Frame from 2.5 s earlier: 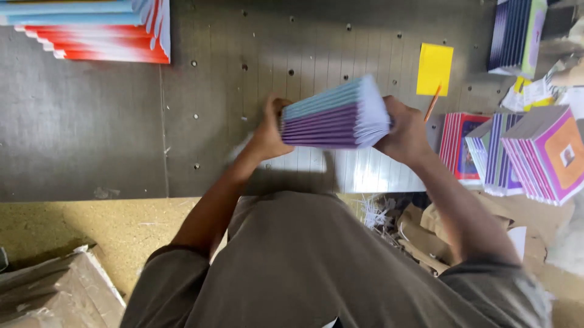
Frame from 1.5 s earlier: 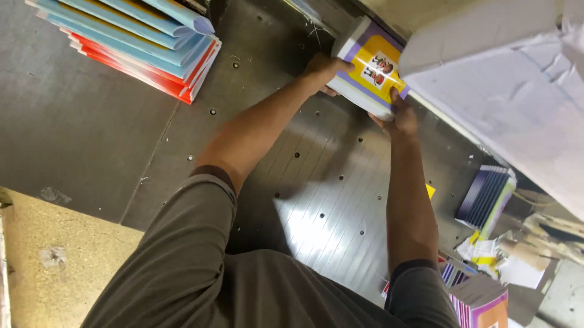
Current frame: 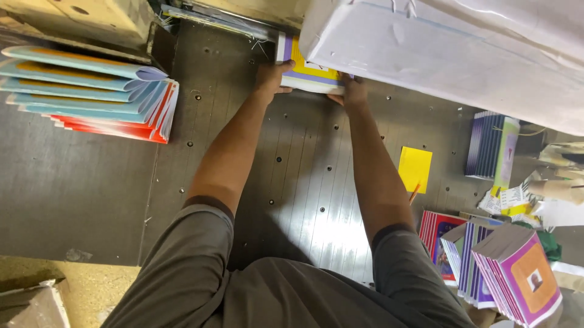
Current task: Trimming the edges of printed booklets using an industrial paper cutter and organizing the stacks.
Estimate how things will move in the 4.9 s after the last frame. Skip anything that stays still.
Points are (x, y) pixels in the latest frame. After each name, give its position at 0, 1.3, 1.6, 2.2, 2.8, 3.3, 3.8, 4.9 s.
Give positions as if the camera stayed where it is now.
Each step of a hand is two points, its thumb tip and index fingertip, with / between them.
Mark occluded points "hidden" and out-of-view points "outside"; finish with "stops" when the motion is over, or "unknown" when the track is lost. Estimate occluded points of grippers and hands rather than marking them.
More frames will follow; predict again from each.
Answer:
stack of purple and yellow booklets: (308, 67) (311, 68) (311, 71) (306, 58) (314, 66) (313, 211) (329, 229) (337, 242)
left hand: (297, 59)/(282, 65) (295, 58)/(291, 66) (292, 54)/(288, 60) (294, 58)/(287, 69) (308, 74)/(303, 83) (314, 212)/(304, 186) (308, 238)/(310, 206) (320, 259)/(304, 240)
right hand: (344, 70)/(346, 77) (330, 95)/(342, 84) (338, 80)/(339, 92) (344, 66)/(345, 68) (332, 72)/(328, 71) (317, 220)/(327, 204) (321, 246)/(344, 225) (332, 248)/(326, 236)

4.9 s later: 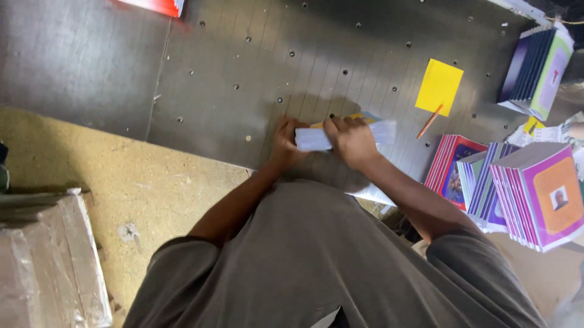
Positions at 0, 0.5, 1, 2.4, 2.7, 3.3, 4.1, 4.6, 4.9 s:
stack of purple and yellow booklets: (339, 134) (351, 128) (358, 142) (346, 100) (346, 107) (337, 119) (312, 106) (302, 110) (297, 112)
left hand: (320, 148)/(305, 128) (323, 149)/(316, 107) (350, 146)/(347, 136) (319, 122)/(320, 62) (318, 117)/(322, 82) (313, 131)/(295, 110) (295, 127)/(276, 84) (298, 120)/(282, 96) (292, 119)/(281, 98)
right hand: (334, 145)/(329, 128) (350, 143)/(364, 120) (363, 132)/(356, 118) (333, 124)/(357, 90) (332, 122)/(358, 95) (327, 119)/(325, 117) (313, 120)/(327, 99) (319, 120)/(315, 85) (320, 111)/(315, 95)

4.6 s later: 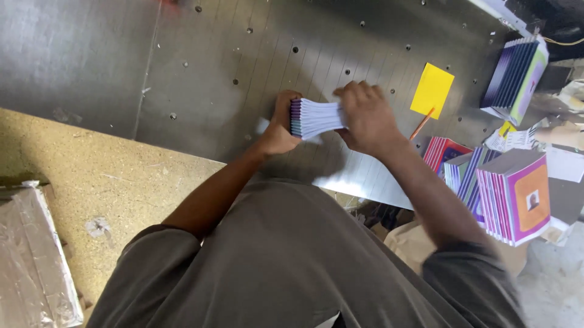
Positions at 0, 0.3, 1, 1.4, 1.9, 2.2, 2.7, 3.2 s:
stack of purple and yellow booklets: (321, 118) (314, 120) (311, 78) outside outside outside outside outside
left hand: (315, 128)/(302, 103) (306, 125)/(296, 102) (292, 96)/(278, 95) outside outside outside outside outside
right hand: (335, 128)/(338, 95) (338, 120)/(337, 105) (315, 80)/(322, 72) outside outside outside outside outside

